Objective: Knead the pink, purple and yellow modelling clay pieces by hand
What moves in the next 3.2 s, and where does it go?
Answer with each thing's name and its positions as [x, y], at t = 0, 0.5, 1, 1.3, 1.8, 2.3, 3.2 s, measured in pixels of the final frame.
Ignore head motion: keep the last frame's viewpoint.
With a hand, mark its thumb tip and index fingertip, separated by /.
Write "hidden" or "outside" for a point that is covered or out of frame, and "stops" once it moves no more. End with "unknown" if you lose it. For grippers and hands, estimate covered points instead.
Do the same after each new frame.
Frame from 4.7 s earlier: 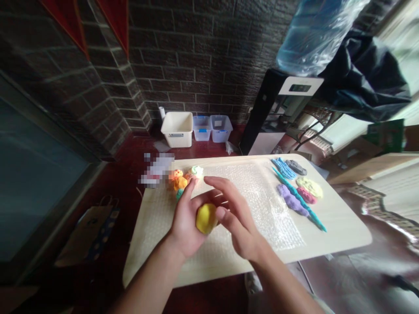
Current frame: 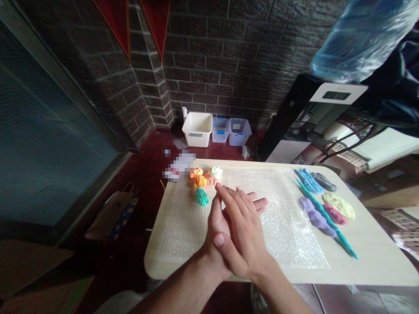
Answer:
yellow modelling clay: hidden [236, 220] [226, 215] [220, 212] [236, 191] [239, 197] [241, 196]

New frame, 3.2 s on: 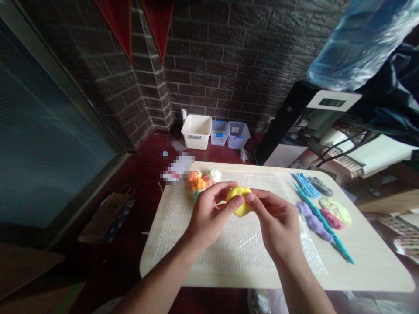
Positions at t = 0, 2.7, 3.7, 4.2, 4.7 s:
yellow modelling clay: [240, 201] [229, 226] hidden hidden [229, 229]
left hand: [244, 195]/[242, 188] [215, 185]/[245, 196] unknown
right hand: [247, 196]/[244, 194] [248, 212]/[234, 188] [208, 238]/[211, 190] unknown

